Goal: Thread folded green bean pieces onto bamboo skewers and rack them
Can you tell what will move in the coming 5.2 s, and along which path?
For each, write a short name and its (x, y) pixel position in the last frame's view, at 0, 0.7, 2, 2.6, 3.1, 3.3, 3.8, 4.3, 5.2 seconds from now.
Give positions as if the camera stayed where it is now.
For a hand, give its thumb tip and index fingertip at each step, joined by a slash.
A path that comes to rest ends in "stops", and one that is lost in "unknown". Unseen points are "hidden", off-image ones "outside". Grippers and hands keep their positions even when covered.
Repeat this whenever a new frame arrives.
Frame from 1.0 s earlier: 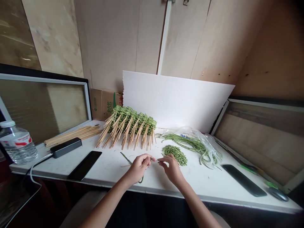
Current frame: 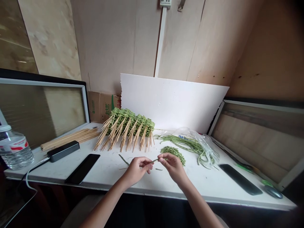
long green bean: (149, 163) (145, 168) (147, 165) (143, 170) (139, 164) (125, 165) (142, 167) (143, 168) (139, 162)
left hand: (155, 165)/(154, 165) (154, 166)/(156, 172) (155, 166)/(155, 164) (154, 168)/(155, 176) (149, 158)/(152, 162) (147, 157)/(152, 158) (153, 164)/(153, 155) (153, 164)/(155, 168) (148, 157)/(151, 159)
right hand: (159, 158)/(158, 158) (156, 165)/(156, 169) (157, 163)/(156, 163) (154, 167)/(155, 170) (158, 161)/(157, 161) (156, 165)/(156, 166) (154, 165)/(152, 163) (154, 166)/(153, 164) (156, 162)/(155, 162)

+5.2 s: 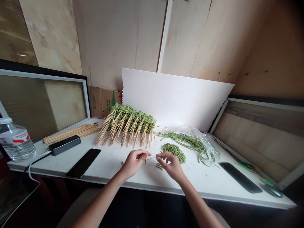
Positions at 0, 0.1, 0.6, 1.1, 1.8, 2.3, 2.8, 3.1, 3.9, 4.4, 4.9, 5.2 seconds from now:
long green bean: (140, 158) (141, 158) (144, 162) (144, 162) (142, 180) (142, 160) (146, 162) (147, 160) (147, 163) (145, 175) (144, 160) (146, 162)
left hand: (149, 153)/(152, 156) (149, 154)/(152, 155) (154, 162)/(153, 152) (152, 161)/(154, 162) (156, 162)/(154, 172) (151, 156)/(155, 154) (153, 161)/(156, 152) (152, 160)/(155, 155) (156, 163)/(158, 164) (157, 163)/(158, 168) (153, 159)/(156, 158) (154, 163)/(154, 157)
right hand: (157, 159)/(156, 158) (157, 160)/(157, 160) (154, 162)/(152, 160) (155, 162)/(155, 160) (163, 163)/(160, 167) (158, 160)/(159, 163) (155, 161)/(154, 161) (158, 159)/(156, 159) (158, 160)/(157, 163) (159, 159)/(157, 162) (159, 164)/(159, 165) (158, 159)/(156, 158)

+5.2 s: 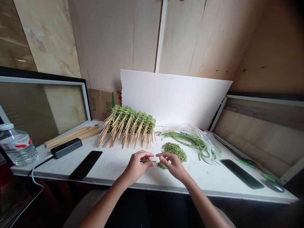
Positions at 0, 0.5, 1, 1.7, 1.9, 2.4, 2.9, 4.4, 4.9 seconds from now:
long green bean: (147, 161) (151, 159) (151, 165) (143, 161) (143, 162) (149, 164) (154, 161) hidden hidden
bamboo skewer: (126, 166) (126, 166) (126, 166) (126, 166) (126, 166) (126, 166) hidden (148, 159) (148, 147)
short green bean piece: hidden hidden hidden hidden hidden hidden hidden (146, 160) (145, 149)
short green bean piece: hidden hidden hidden hidden hidden hidden hidden (163, 159) (171, 150)
left hand: (155, 163)/(155, 157) (153, 161)/(154, 157) (154, 163)/(158, 168) (153, 159)/(153, 159) (154, 161)/(154, 161) (156, 163)/(156, 157) (154, 161)/(156, 161) (139, 162)/(140, 160) (133, 153)/(135, 156)
right hand: (159, 158)/(156, 158) (161, 155)/(159, 148) (157, 162)/(157, 165) (158, 159)/(160, 160) (160, 157)/(161, 162) (157, 161)/(155, 163) (157, 160)/(157, 160) (163, 152)/(162, 151) (172, 147)/(170, 148)

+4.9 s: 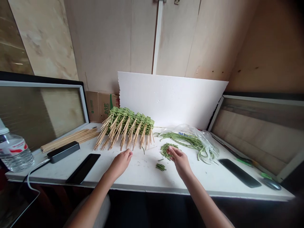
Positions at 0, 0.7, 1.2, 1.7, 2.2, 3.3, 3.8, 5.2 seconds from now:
bamboo skewer: (146, 149) (153, 150) (153, 151) (154, 151) (153, 150) (154, 150) (155, 153) (150, 149)
short green bean piece: (143, 150) (154, 149) (155, 150) (156, 150) (156, 149) (157, 149) (160, 150) (153, 148)
short green bean piece: (169, 151) (174, 142) (174, 142) (175, 143) (175, 142) (176, 143) (162, 151) (155, 147)
left hand: (131, 155)/(133, 158) (140, 155)/(140, 156) (141, 155)/(141, 157) (141, 155)/(143, 157) (141, 155)/(142, 156) (141, 155)/(143, 156) (143, 156)/(145, 157) (140, 153)/(140, 155)
right hand: (170, 147)/(168, 148) (176, 144)/(173, 144) (176, 145)/(173, 145) (177, 146)/(174, 146) (176, 146)/(173, 145) (176, 146)/(174, 146) (166, 151)/(165, 151) (164, 160)/(162, 160)

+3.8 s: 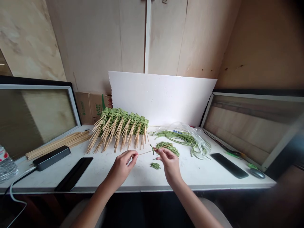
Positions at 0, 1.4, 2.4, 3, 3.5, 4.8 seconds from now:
short green bean piece: (152, 149) (146, 147) (147, 148) (147, 149) stops
short green bean piece: (155, 149) (148, 146) (148, 149) stops
short green bean piece: hidden (158, 162) (167, 141) stops
right hand: (159, 149)/(157, 150) (159, 158)/(156, 159) (169, 143)/(166, 143) stops

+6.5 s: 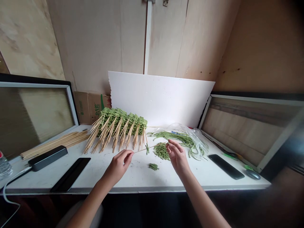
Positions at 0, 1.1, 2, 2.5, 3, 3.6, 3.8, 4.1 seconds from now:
short green bean piece: (169, 144) (167, 144) (161, 149) (153, 152) (147, 149) stops
short green bean piece: hidden hidden hidden hidden (153, 165) (162, 151) (165, 144) (165, 145)
right hand: (170, 144)/(171, 140) (168, 143)/(167, 143) (166, 145)/(163, 146) (156, 151)/(152, 151) (154, 165)/(152, 166) (160, 150)/(160, 150) (166, 145)/(165, 144) (166, 144)/(163, 144)

